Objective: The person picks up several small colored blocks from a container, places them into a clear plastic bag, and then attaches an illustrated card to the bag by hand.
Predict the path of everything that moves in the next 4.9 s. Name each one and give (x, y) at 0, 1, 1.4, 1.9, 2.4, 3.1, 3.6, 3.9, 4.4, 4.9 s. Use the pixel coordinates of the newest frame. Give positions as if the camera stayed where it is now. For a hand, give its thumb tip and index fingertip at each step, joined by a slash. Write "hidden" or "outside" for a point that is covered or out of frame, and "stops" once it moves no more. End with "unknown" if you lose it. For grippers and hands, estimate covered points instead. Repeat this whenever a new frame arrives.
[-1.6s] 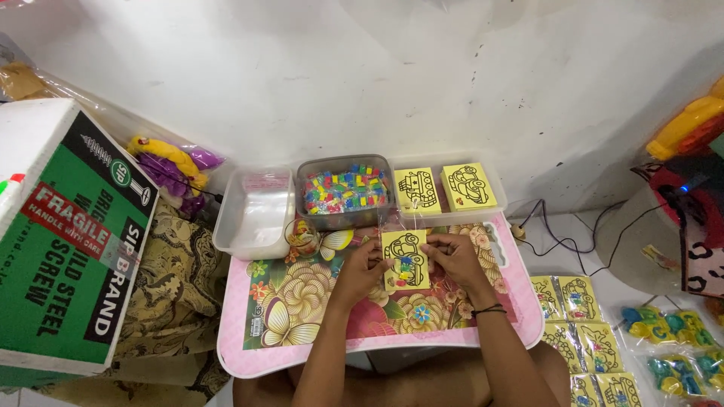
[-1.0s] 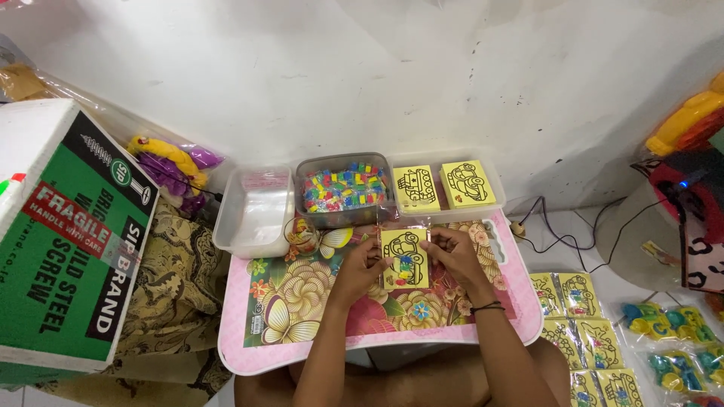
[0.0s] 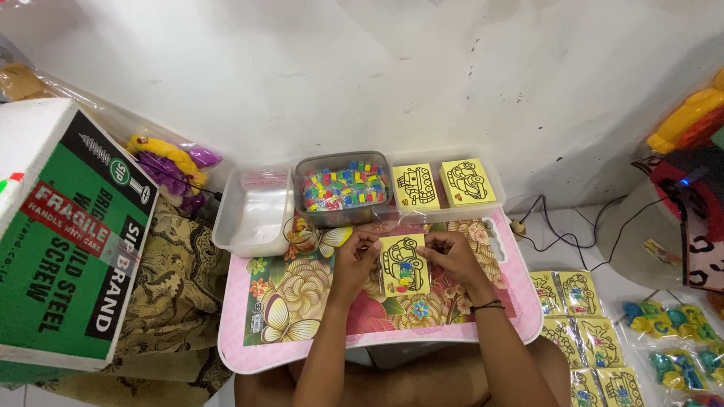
left hand: (378, 243)/(378, 241) (371, 243)/(377, 239) (375, 245)/(381, 240) (376, 242)/(381, 232) (376, 241)/(381, 244) (374, 239)/(380, 242) (368, 239)/(377, 251) (377, 243)/(379, 250) (393, 254)/(392, 252) (403, 265)/(397, 264)
right hand: (418, 250)/(423, 254) (415, 251)/(415, 232) (416, 253)/(416, 235) (417, 251)/(415, 238) (416, 249)/(417, 238) (421, 240)/(418, 241) (421, 239)/(420, 241) (423, 239)/(422, 240) (421, 246)/(420, 244) (408, 264)/(406, 257)

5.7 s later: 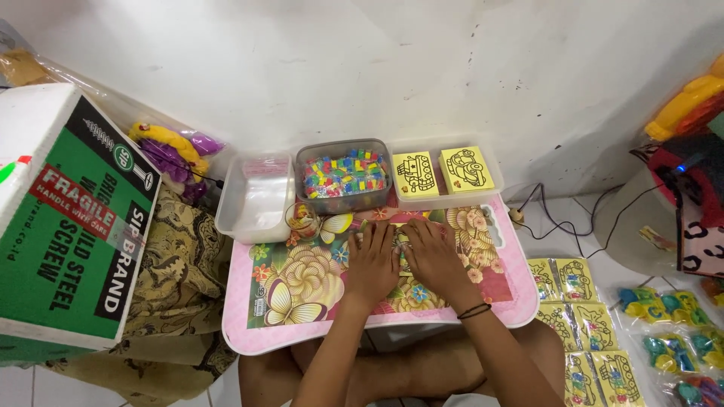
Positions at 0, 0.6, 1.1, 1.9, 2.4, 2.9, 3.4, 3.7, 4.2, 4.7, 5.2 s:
bagged yellow car card with colored blocks: (400, 249) (403, 251) (408, 253) (431, 250) (453, 249) (590, 252) outside outside outside outside outside
left hand: (396, 248)/(392, 228) (396, 248)/(390, 223) (399, 246)/(379, 221) (402, 231)/(391, 208) (402, 228)/(402, 217) (386, 231)/(391, 227) (393, 244)/(397, 238) (394, 239)/(397, 233) (401, 233)/(402, 229) (409, 232)/(410, 227) (408, 234)/(410, 229)
right hand: (403, 243)/(401, 231) (408, 249)/(410, 228) (415, 246)/(430, 223) (428, 244)/(438, 246) (455, 237)/(456, 249) (566, 239)/(563, 247) (709, 344)/(710, 341) (689, 371)/(688, 371) (622, 403)/(619, 405) outside/(598, 393) outside/(611, 392)

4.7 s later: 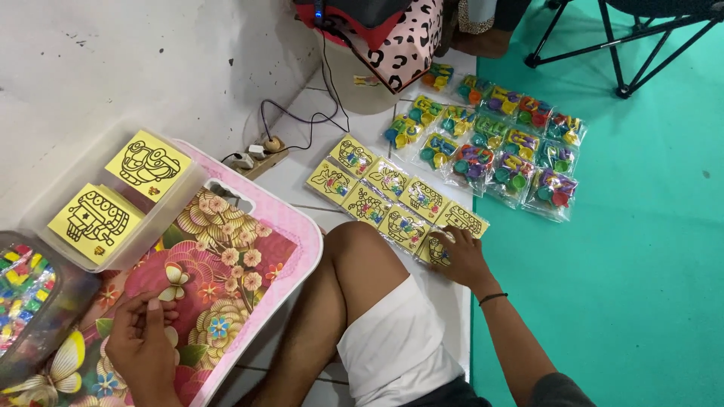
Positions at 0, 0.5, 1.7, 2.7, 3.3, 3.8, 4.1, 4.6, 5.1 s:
right hand: (428, 267)/(432, 235) (431, 272)/(437, 228) (405, 229)/(402, 205) (423, 216)/(412, 196) (431, 215)/(422, 195) (442, 267)/(443, 250) (443, 270)/(442, 255) (441, 267)/(440, 249) (421, 255)/(417, 243)

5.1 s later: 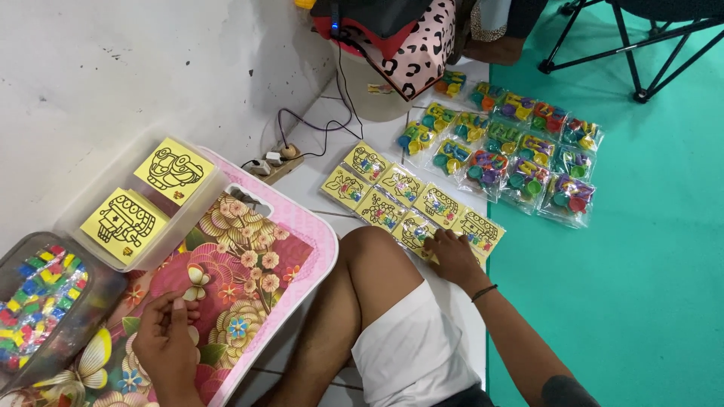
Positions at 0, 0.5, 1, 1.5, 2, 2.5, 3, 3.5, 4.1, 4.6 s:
right hand: (433, 262)/(429, 250) (421, 256)/(409, 239) (417, 249)/(408, 238) (423, 245)/(424, 216) (425, 244)/(421, 220) (425, 244)/(420, 222) (428, 241)/(424, 216) (381, 217)/(392, 190) (382, 216)/(390, 189) (386, 214)/(389, 189)

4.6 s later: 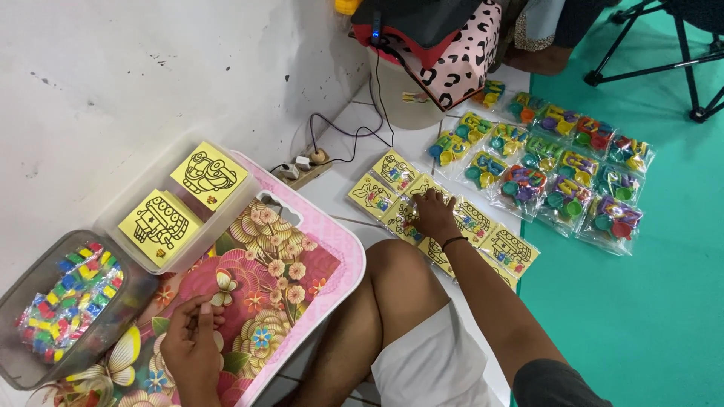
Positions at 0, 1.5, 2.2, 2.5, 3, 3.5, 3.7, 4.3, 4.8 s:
left hand: (208, 308)/(209, 300) (209, 307)/(212, 300) (215, 306)/(217, 299) (215, 304)/(218, 298) (215, 305)/(218, 297) (193, 319)/(196, 309) (174, 332)/(178, 319) (124, 388)/(107, 368) outside
right hand: (410, 223)/(415, 198) (390, 227)/(401, 192) (371, 193)/(383, 164) (373, 193)/(384, 167) (376, 192)/(386, 164) (327, 183)/(330, 152) (249, 230)/(241, 195) (161, 337)/(154, 319) (202, 317)/(203, 299)

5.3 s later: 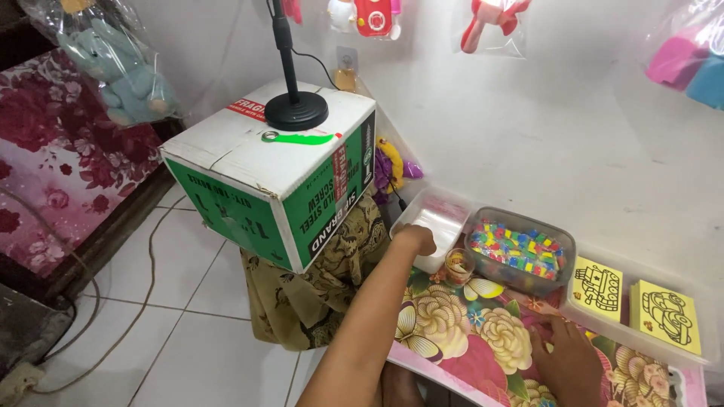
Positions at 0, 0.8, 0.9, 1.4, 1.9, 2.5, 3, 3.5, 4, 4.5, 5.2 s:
empty clear plastic bag: (434, 230) (409, 215) (420, 214) (523, 283) (520, 314) (521, 301) (523, 304) (525, 302) (534, 297) (528, 300) (518, 299)
left hand: (423, 245)/(420, 249) (393, 206)/(412, 198) (402, 203)/(426, 198) (497, 266)/(527, 271) (491, 294)/(513, 289) (507, 305)/(508, 303) (498, 296)/(495, 303) (498, 295)/(498, 301) (501, 278)/(510, 306) (503, 290)/(504, 307) (490, 286)/(499, 296)
right hand: (533, 336)/(542, 325) (509, 312)/(512, 301) (514, 313)/(516, 303) (586, 318)/(557, 306) (612, 334)/(551, 304) (558, 308)/(554, 307) (555, 309)/(555, 309) (567, 311)/(558, 311) (585, 304)/(546, 290) (600, 305)/(558, 305) (608, 278)/(629, 270)

